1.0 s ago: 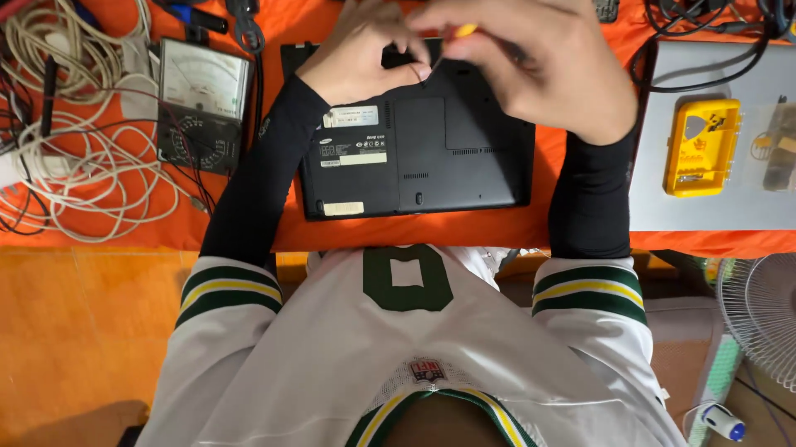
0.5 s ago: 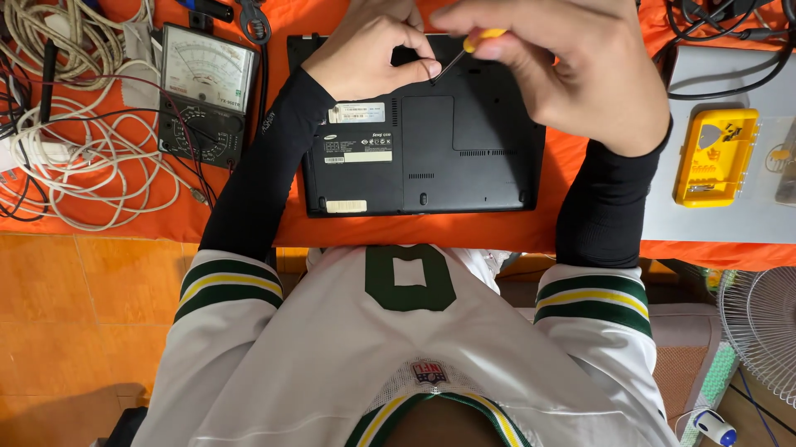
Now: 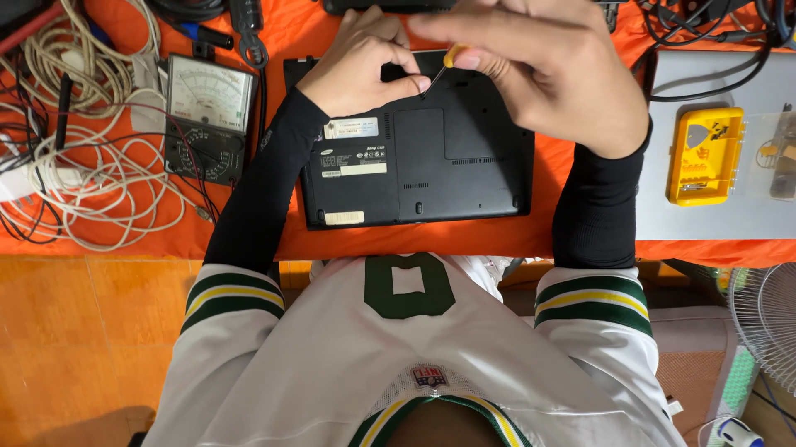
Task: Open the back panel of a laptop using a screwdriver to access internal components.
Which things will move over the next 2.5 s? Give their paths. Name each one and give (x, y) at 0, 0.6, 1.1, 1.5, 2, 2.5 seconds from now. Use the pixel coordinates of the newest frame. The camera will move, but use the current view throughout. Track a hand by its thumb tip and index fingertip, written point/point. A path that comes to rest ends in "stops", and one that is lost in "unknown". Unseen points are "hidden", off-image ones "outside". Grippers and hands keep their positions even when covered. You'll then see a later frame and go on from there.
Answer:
small yellow and red screwdriver: (450, 60) (466, 56) (457, 66) (454, 52) (450, 59) hidden
left hand: (427, 91)/(410, 79) (427, 93)/(409, 81) (424, 89)/(410, 79) (428, 87)/(411, 79) (425, 81)/(411, 69) (419, 78)/(409, 62)
right hand: (459, 58)/(440, 30) (483, 60)/(465, 19) (469, 64)/(441, 46) (466, 53)/(434, 26) (460, 64)/(416, 30) (441, 103)/(411, 72)

